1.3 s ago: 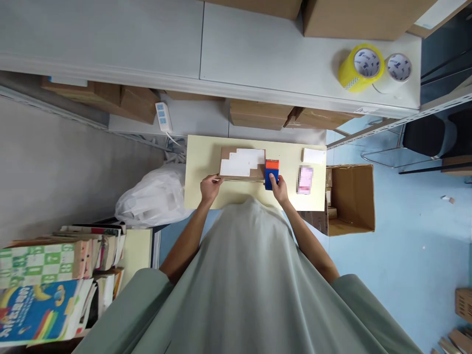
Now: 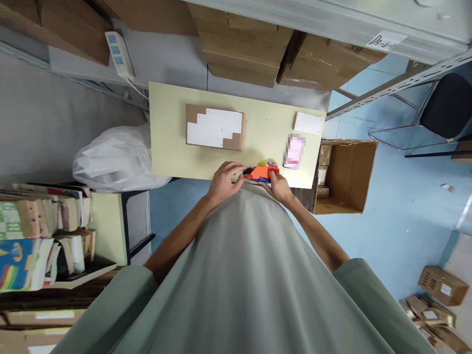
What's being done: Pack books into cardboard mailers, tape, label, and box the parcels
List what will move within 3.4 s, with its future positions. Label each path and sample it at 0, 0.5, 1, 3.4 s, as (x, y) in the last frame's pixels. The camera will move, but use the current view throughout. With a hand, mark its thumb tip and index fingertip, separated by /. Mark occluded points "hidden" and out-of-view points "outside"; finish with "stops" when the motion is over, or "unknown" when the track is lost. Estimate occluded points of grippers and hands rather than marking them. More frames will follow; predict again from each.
orange and blue tape dispenser: (262, 173) (252, 179) (245, 194) (271, 161)
left hand: (242, 175)/(248, 169) (233, 175)/(233, 175) (228, 189)/(229, 188) unknown
right hand: (257, 182)/(263, 172) (246, 190)/(253, 178) (240, 203)/(251, 189) (265, 168)/(270, 162)

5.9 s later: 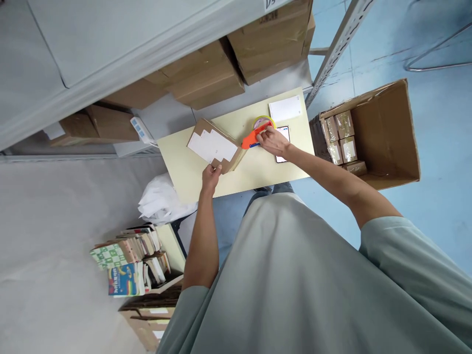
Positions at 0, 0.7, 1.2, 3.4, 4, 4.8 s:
brown cardboard mailer: (215, 147) (210, 157) (207, 165) (201, 172) (152, 191) (152, 191)
orange and blue tape dispenser: (257, 134) (235, 181) (248, 155) (234, 150) (129, 75) (104, 22)
right hand: (262, 141)/(258, 136) (241, 183)/(237, 180) (254, 158)/(250, 155) (229, 159)/(235, 156) (114, 101)/(135, 75) (169, 118)/(190, 103)

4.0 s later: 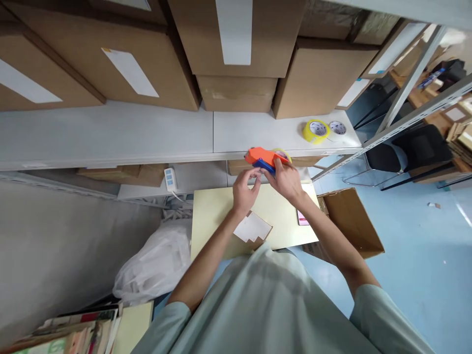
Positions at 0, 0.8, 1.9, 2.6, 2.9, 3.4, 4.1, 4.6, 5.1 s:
brown cardboard mailer: (252, 229) (252, 229) (263, 219) (262, 220) (264, 220) (263, 216) (266, 211) stops
orange and blue tape dispenser: (266, 160) (257, 140) stops
left hand: (257, 178)/(260, 170) (232, 205)/(233, 200) (246, 227)/(246, 225) (251, 221)/(246, 229) (251, 223)/(249, 223) (246, 233)/(248, 229) (281, 205)/(273, 195) (294, 194)/(292, 191) (294, 195)/(293, 190)
right hand: (262, 169)/(271, 161) (271, 182)/(275, 176) unknown

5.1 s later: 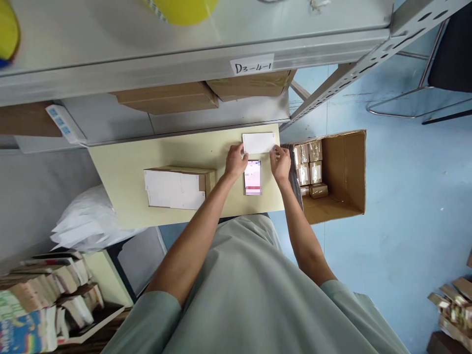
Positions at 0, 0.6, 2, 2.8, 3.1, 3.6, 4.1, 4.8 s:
white shipping label: (258, 143) (258, 143) (286, 142) (253, 179) (230, 196) (216, 205) (215, 206) (203, 224)
left hand: (245, 154)/(247, 145) (246, 149)/(245, 148) (269, 158)/(275, 140) (252, 197)/(256, 191) (235, 221)/(235, 211) (230, 237)/(229, 230) (227, 231)/(228, 227) (225, 237)/(226, 236)
right hand: (271, 149)/(272, 146) (272, 149)/(272, 146) (294, 142)/(291, 152) (269, 187)/(260, 181) (253, 199)/(242, 195) (244, 206)/(233, 198) (244, 208)/(232, 199) (230, 230)/(225, 225)

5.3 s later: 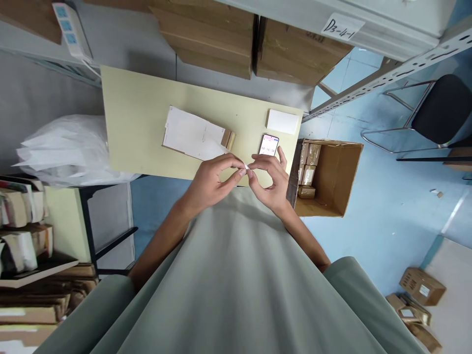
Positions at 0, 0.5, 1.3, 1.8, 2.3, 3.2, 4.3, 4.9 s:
white shipping label: (225, 153) (159, 143) (93, 147) (115, 125) (110, 134) (177, 153) (192, 156) (190, 155)
label backing paper: hidden hidden (76, 123) (16, 98) hidden hidden hidden hidden
left hand: (247, 170)/(245, 175) (175, 168)/(178, 174) (79, 155)/(81, 159) (8, 109)/(15, 106) unknown
right hand: (248, 170)/(246, 170) (185, 167)/(186, 169) (99, 147)/(114, 155) (108, 128)/(137, 145) (110, 136)/(142, 149) (181, 150)/(191, 158) (214, 158)/(220, 163) (207, 158)/(214, 166)

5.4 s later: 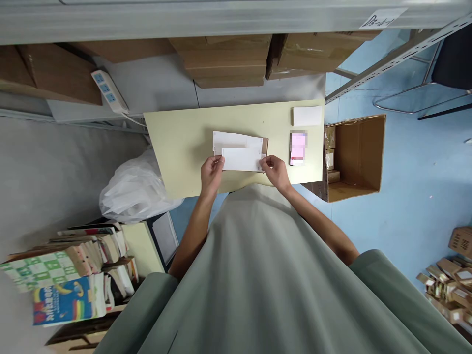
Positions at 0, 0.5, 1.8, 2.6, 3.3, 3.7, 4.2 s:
white shipping label: (242, 159) (243, 156) (244, 155) (239, 154) (237, 154) (234, 154) (241, 153)
left hand: (226, 156)/(223, 158) (223, 148)/(223, 150) (224, 148)/(223, 151) (224, 149)/(224, 150) (224, 148)/(223, 149) (224, 157)/(218, 149) (221, 158)/(205, 152)
right hand: (258, 159)/(261, 165) (256, 153)/(258, 159) (259, 151)/(259, 153) (239, 159)/(242, 159) (227, 147)/(234, 158) (225, 143)/(233, 154) (257, 165)/(265, 171)

